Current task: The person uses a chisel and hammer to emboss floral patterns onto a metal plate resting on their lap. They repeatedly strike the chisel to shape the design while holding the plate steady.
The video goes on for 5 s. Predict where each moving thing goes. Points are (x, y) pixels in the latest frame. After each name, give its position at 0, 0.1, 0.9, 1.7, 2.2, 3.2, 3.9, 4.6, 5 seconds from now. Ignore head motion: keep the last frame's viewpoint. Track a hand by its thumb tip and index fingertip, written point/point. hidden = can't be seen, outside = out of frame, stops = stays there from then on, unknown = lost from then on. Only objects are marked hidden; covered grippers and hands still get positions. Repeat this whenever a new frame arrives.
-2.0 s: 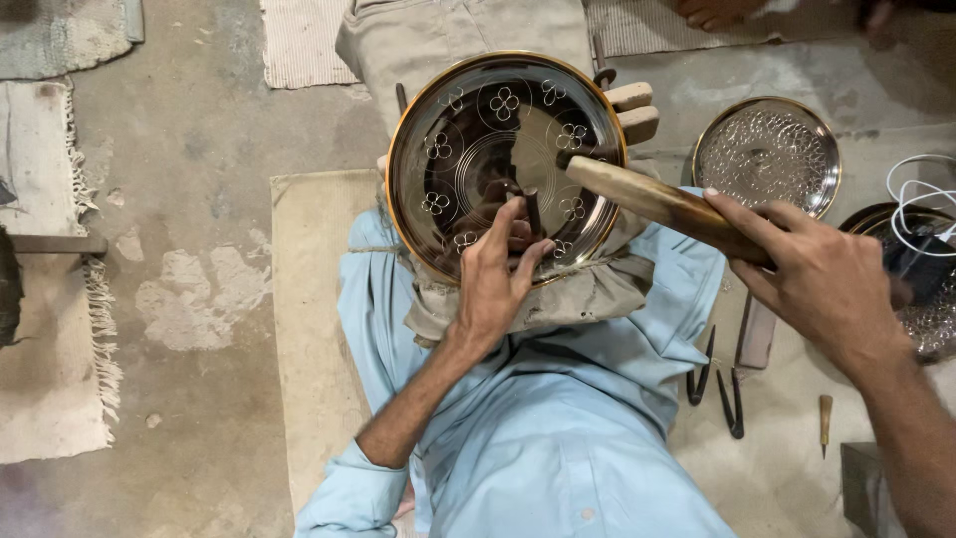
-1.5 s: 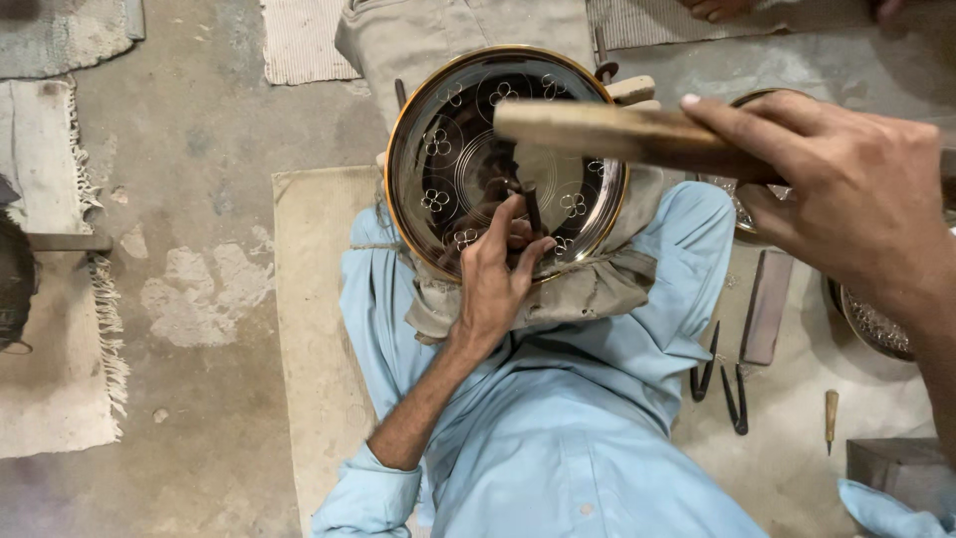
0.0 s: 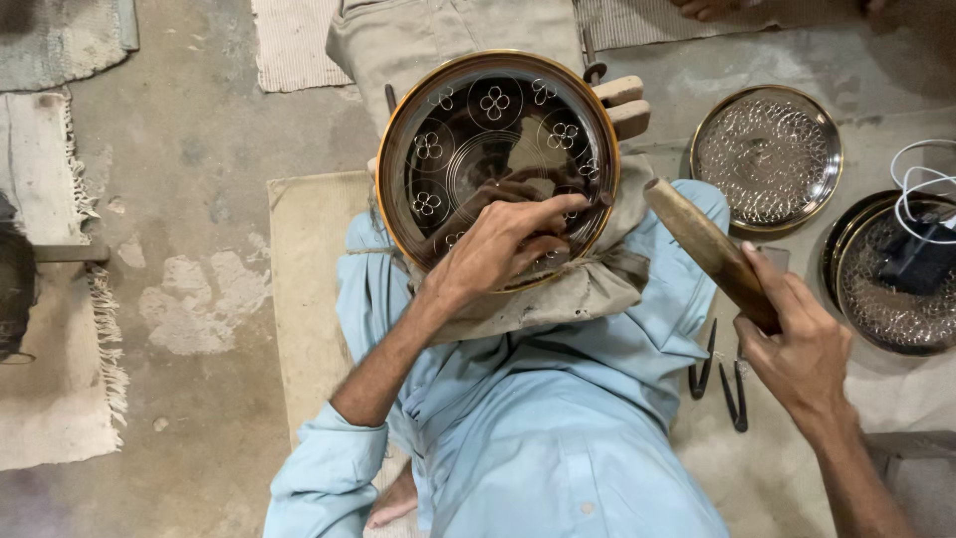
wooden mallet stick: (735, 275) (722, 274) (708, 282) (728, 207) (714, 197) (659, 126) (710, 186) (751, 246) (738, 286)
small dark metal chisel: (571, 215) (585, 223) (602, 252) (549, 212) (509, 215) (522, 206) (547, 206) (575, 230) (578, 246)
left hand: (563, 248)/(585, 195) (564, 253)/(593, 203) (563, 257)/(608, 235) (537, 239)/(553, 189) (527, 234)/(502, 193) (533, 229)/(510, 188) (542, 234)/(539, 184) (545, 260)/(577, 209) (539, 275)/(584, 224)
right hand: (743, 314)/(750, 247) (735, 317)/(740, 250) (722, 303)/(752, 265) (731, 233)/(732, 168) (728, 240)/(701, 171) (684, 157)/(640, 89) (719, 226)/(691, 149) (722, 284)/(740, 222) (713, 292)/(750, 260)

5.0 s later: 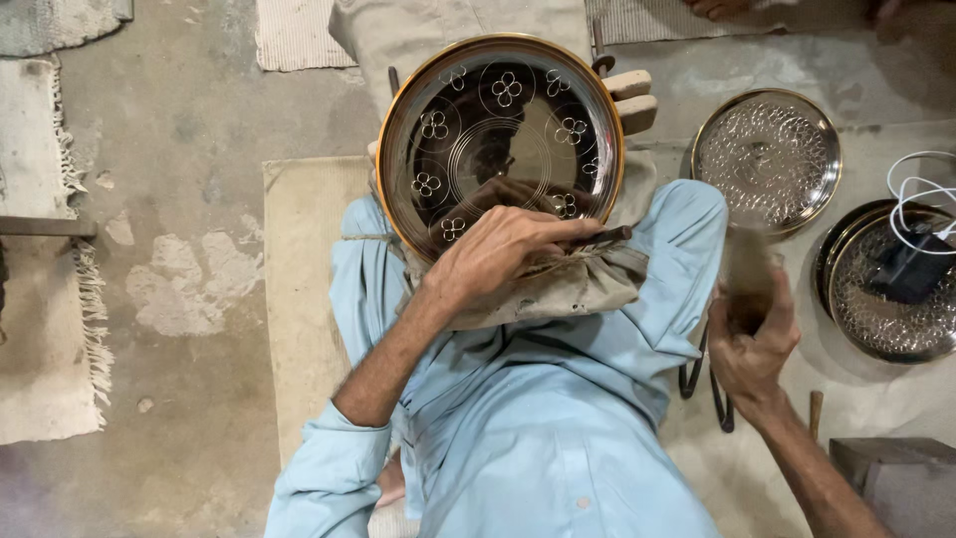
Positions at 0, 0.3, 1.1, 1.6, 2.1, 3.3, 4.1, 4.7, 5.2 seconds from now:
wooden mallet stick: (745, 288) (755, 290) (692, 172) (649, 131) (657, 108) (676, 107) (717, 153) (767, 215) (718, 291)
small dark metal chisel: (592, 241) (595, 242) (493, 218) (493, 226) (492, 220) (504, 213) (551, 189) (582, 210) (594, 239)
left hand: (550, 268)/(600, 218) (553, 259)/(599, 219) (523, 236)/(482, 194) (521, 233)/(483, 199) (524, 228)/(452, 191) (531, 220)/(502, 203) (552, 225)/(544, 170) (561, 242)/(581, 193) (565, 257)/(605, 218)
right hand: (718, 293)/(760, 263) (710, 304)/(747, 253) (718, 200)/(674, 145) (653, 145)/(574, 113) (624, 127)/(555, 99) (644, 117)/(582, 93) (731, 192)/(699, 114) (734, 268)/(757, 196) (705, 310)/(732, 258)

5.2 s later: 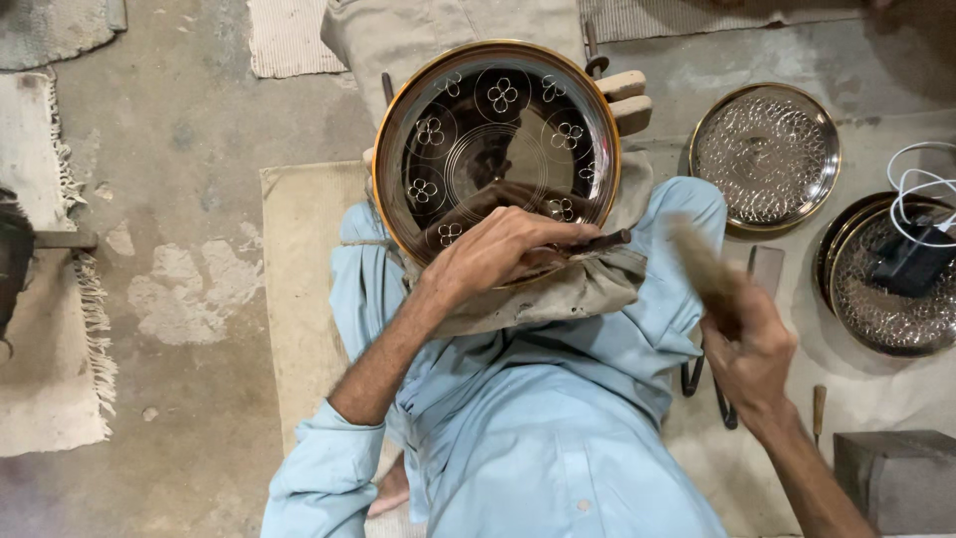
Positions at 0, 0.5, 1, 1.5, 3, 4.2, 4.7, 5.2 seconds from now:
wooden mallet stick: (720, 293) (756, 281) (718, 281) (721, 247) (711, 280) (741, 198) (734, 176) (742, 180)
small dark metal chisel: (592, 245) (589, 241) (563, 212) (565, 215) (581, 225) (550, 213) stops
left hand: (564, 263)/(603, 224) (559, 260)/(597, 220) (554, 237)/(566, 185) (552, 239)/(570, 185) (557, 247)/(594, 201) (531, 237)/(554, 185) (533, 237)/(542, 187) (531, 239)/(540, 188)
right hand: (707, 312)/(733, 260) (722, 307)/(771, 260) (726, 318)/(733, 250) (723, 287)/(737, 214) (716, 314)/(736, 257) (717, 249)/(733, 174) (715, 245)/(719, 162) (720, 242)/(730, 167)

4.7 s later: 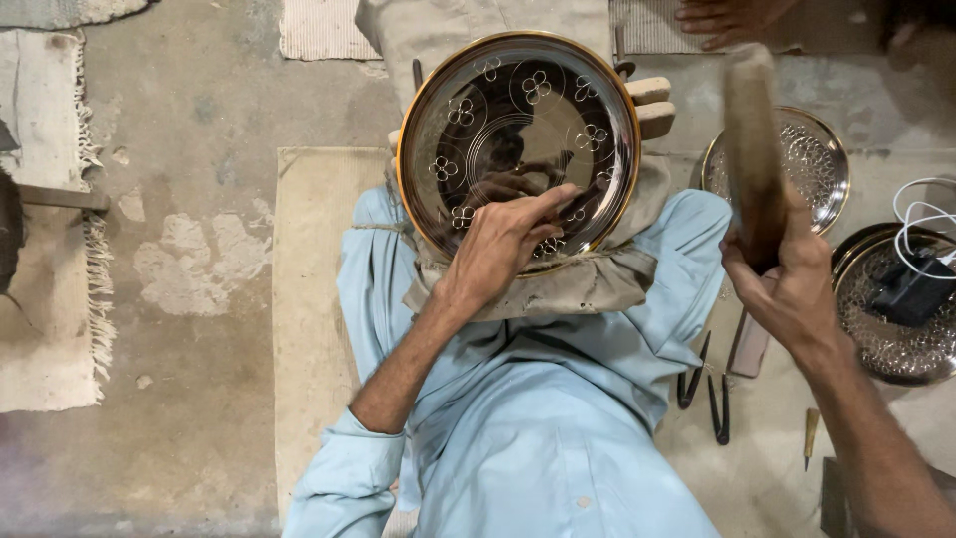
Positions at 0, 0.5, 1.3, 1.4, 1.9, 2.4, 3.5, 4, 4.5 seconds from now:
wooden mallet stick: (759, 187) (766, 192) (694, 153) (671, 138) (700, 133) (709, 150) (672, 133) (722, 176) (721, 231)
small dark metal chisel: (569, 208) (568, 206) (517, 202) (513, 204) (519, 200) (527, 199) (550, 186) (583, 200) (601, 205)
left hand: (554, 232)/(569, 183) (553, 233)/(567, 183) (541, 220)/(509, 182) (542, 220)/(508, 183) (542, 218)/(513, 184) (536, 214)/(512, 173) (554, 214)/(540, 165) (568, 223)/(589, 174) (572, 235)/(608, 188)
right hand: (733, 254)/(746, 172) (738, 252)/(755, 178) (727, 180)/(690, 123) (709, 167)/(670, 101) (707, 145)/(638, 100) (730, 154)/(668, 107) (711, 161)/(684, 92) (723, 212)/(746, 158) (708, 280)/(743, 220)

